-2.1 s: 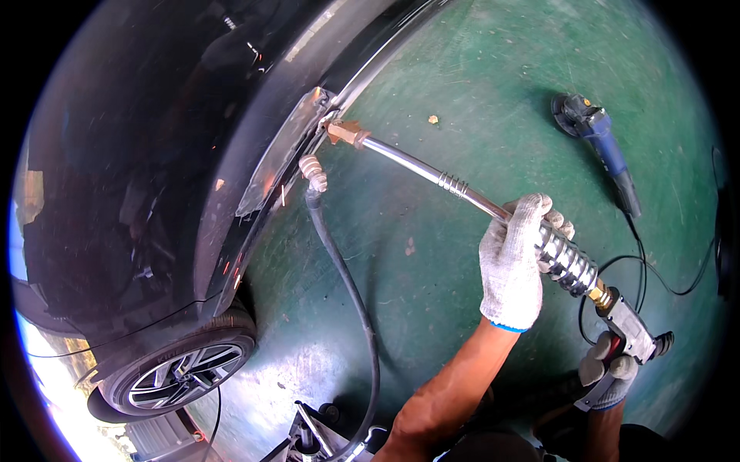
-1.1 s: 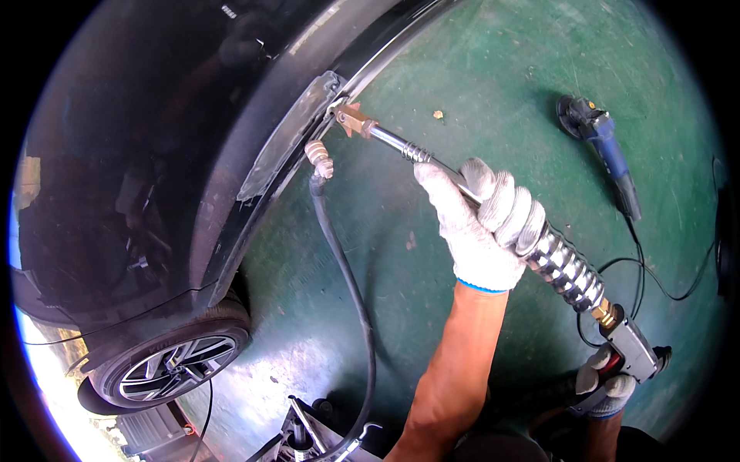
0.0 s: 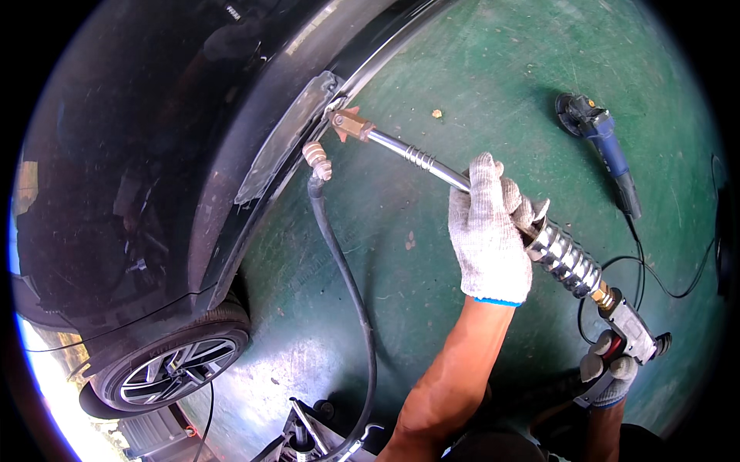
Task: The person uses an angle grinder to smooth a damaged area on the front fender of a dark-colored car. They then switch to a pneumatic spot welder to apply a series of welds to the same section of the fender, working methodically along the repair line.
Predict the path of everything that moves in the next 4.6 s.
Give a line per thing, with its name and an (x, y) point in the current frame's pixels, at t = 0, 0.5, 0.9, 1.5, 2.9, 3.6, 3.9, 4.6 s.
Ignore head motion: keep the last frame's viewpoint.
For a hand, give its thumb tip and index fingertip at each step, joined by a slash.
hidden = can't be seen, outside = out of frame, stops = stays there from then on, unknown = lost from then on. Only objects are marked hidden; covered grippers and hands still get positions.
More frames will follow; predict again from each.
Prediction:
grey spot welder gun with red trigger: (629, 330) (633, 324) (633, 319) (637, 345) (634, 320) (633, 321) (632, 318) (631, 347)
left hand: (481, 156)/(494, 172) (494, 157)/(499, 171) (506, 158)/(516, 160) (437, 149)/(479, 192) (493, 149)/(498, 170) (512, 159)/(517, 168) (509, 157)/(519, 166) (419, 164)/(485, 181)
right hand: (619, 365)/(604, 345) (641, 350)/(618, 336) (646, 341)/(617, 316) (618, 373)/(612, 342) (636, 351)/(613, 339) (631, 357)/(610, 340) (632, 354)/(607, 332) (611, 382)/(598, 350)

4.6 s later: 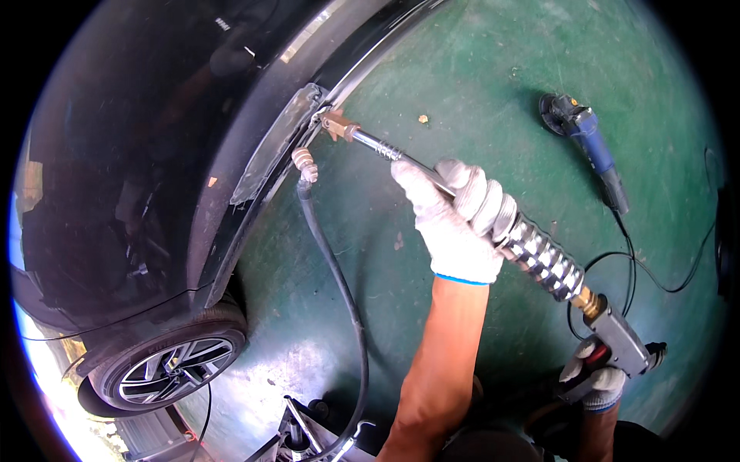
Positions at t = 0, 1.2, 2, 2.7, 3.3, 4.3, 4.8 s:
chrome slide hammer with copper tip: (460, 199) (461, 191) (458, 185) (458, 183) (460, 179) (460, 179) (463, 184)
grey spot welder gun with red trigger: (619, 340) (617, 328) (616, 325) (616, 322) (622, 316) (624, 308) (626, 321)
left hand: (390, 167)/(452, 180) (474, 161)/(482, 173) (467, 156)/(474, 174) (470, 157)/(478, 170) (471, 156)/(477, 162) (469, 171)/(496, 171) (410, 157)/(475, 168)
right hand: (599, 376)/(584, 343) (604, 364)/(591, 341) (603, 361)/(589, 338) (606, 358)/(591, 338) (634, 338)/(599, 307) (638, 325)/(602, 304) (628, 355)/(605, 334)

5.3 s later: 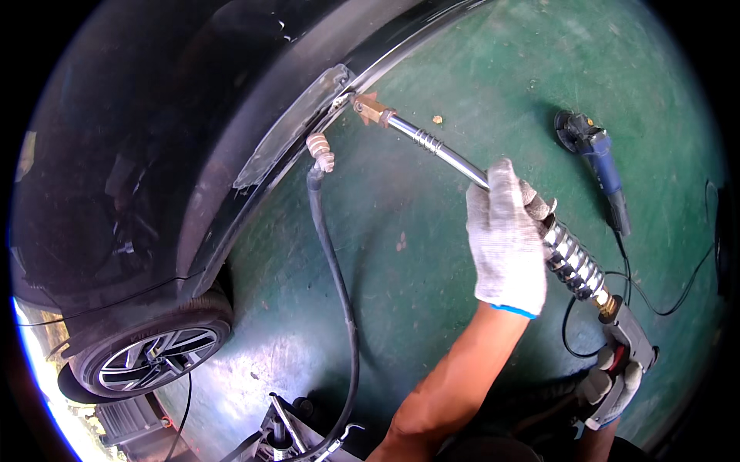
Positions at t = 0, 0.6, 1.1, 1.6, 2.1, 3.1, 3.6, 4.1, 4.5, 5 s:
chrome slide hammer with copper tip: (489, 186) (497, 195) (490, 186) (488, 186) (487, 185) (491, 197) (485, 200) (485, 196) (480, 202) (480, 192)
grey spot welder gun with red trigger: (629, 336) (634, 340) (628, 338) (628, 337) (628, 337) (622, 339) (619, 369) (625, 358) (623, 363) (623, 344)
left hand: (475, 148)/(508, 175) (518, 175)/(518, 185) (506, 162)/(506, 175) (508, 163)/(506, 175) (508, 164)/(506, 176) (532, 192)/(547, 199) (420, 165)/(483, 190) (445, 158)/(505, 175) (451, 161)/(497, 195) (482, 158)/(499, 176)
right hand: (632, 374)/(606, 359) (635, 371)/(615, 355) (625, 375)/(604, 354) (629, 369)/(607, 351) (633, 367)/(611, 349) (627, 369)/(607, 342) (593, 403)/(587, 372) (603, 394)/(593, 366) (601, 393)/(595, 363) (612, 380)/(597, 358)

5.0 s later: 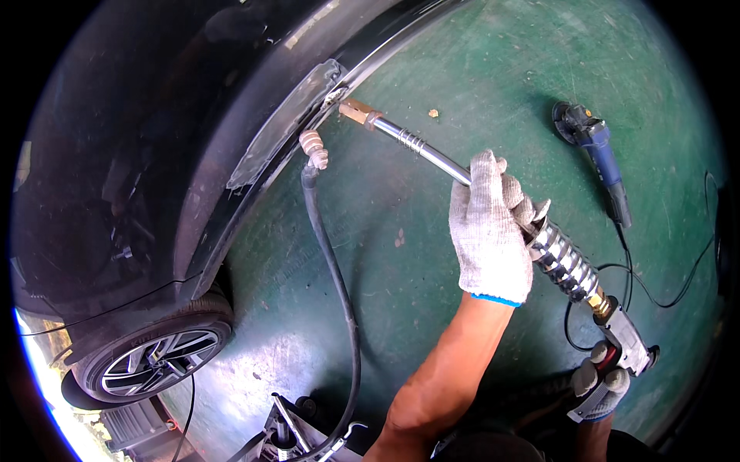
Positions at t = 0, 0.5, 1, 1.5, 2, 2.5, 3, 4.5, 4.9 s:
chrome slide hammer with copper tip: (479, 187) (479, 187) (475, 196) (479, 196) (477, 194) (483, 189) (482, 206) (477, 196) (484, 202)
left hand: (480, 152)/(498, 170) (481, 154)/(497, 169) (481, 163)/(495, 174) (454, 137)/(472, 147) (430, 163)/(486, 165) (439, 155)/(491, 168) (460, 169)/(494, 181) (486, 165)/(502, 174) (510, 187)/(525, 192)
right hand: (615, 375)/(599, 352) (614, 374)/(598, 351) (604, 389)/(591, 368) (608, 386)/(593, 357) (607, 387)/(592, 361) (638, 365)/(608, 344) (618, 389)/(603, 368) (608, 383)/(592, 353) (608, 378)/(592, 352)

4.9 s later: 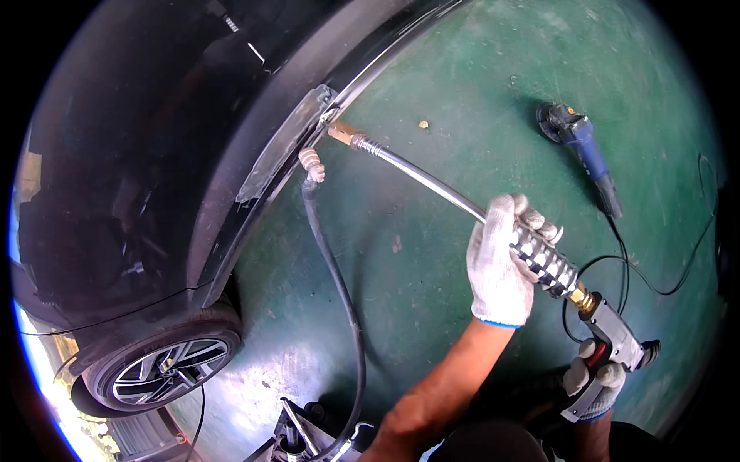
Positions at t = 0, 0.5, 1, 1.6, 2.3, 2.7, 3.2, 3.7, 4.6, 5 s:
chrome slide hammer with copper tip: (462, 203) (464, 213) (468, 217) (470, 192) (477, 183) (477, 188) (477, 193) (471, 210) (493, 221) (481, 236)
grey spot welder gun with red trigger: (614, 335) (609, 371) (618, 367) (625, 332) (649, 327) (649, 331) (643, 332) (631, 364) (634, 337) (639, 337)
left hand: (484, 188)/(501, 191) (387, 188)/(440, 207) (399, 185)/(457, 213) (474, 182)/(480, 182) (471, 172)/(481, 171) (505, 181)/(510, 174) (508, 183)/(536, 188) (400, 163)/(457, 184) (504, 201)/(517, 200) (489, 211)/(534, 243)
right hand: (606, 367)/(589, 342) (568, 406)/(569, 373) (592, 401)/(586, 368) (631, 361)/(606, 345) (668, 349)/(626, 321) (670, 356)/(626, 337) (670, 349)/(634, 324) (614, 397)/(596, 372) (639, 365)/(613, 355) (644, 366)/(622, 351)

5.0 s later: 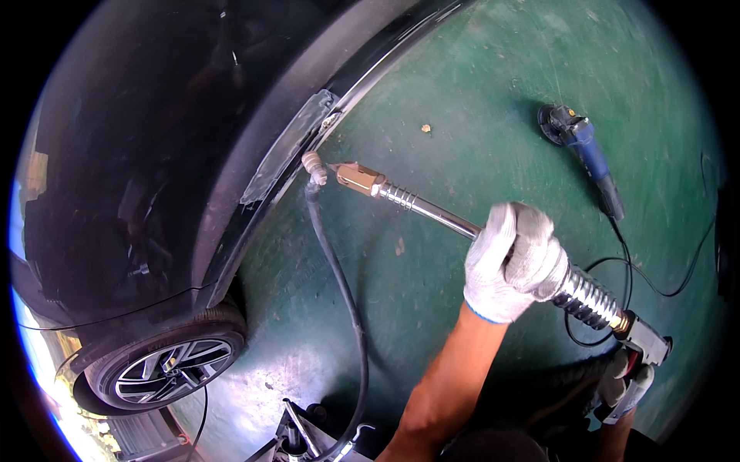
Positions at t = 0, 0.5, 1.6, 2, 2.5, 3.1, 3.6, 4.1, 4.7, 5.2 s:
chrome slide hammer with copper tip: (486, 238) (466, 252) (484, 261) (482, 258) (484, 256) (441, 266) stops
grey spot welder gun with red trigger: (643, 340) (634, 339) (611, 266) (605, 261) (611, 262) (634, 266) (637, 222) (526, 245) (532, 232) (416, 211)
copper ground clamp with grey cable: (314, 167) (314, 167) (323, 167) (317, 166) (433, 199) (501, 279) (399, 245) (293, 211) (282, 211) (283, 211)
left hand: (488, 209)/(531, 239) (463, 207)/(494, 213) (347, 151)/(328, 171) (339, 149)/(337, 166) (440, 217)/(429, 212) (481, 264)/(479, 259) (405, 248)/(399, 234) (294, 195)/(294, 212) (286, 198)/(287, 225) (284, 197)/(287, 226)
right hand: (648, 369)/(626, 353) (636, 359)/(611, 349) (614, 262)/(611, 270) (613, 262)/(609, 271) (616, 268)/(606, 277) (638, 279)/(631, 280) (644, 252)/(625, 234) (565, 289)/(504, 260) (559, 285)/(514, 261) (405, 248)/(391, 234)

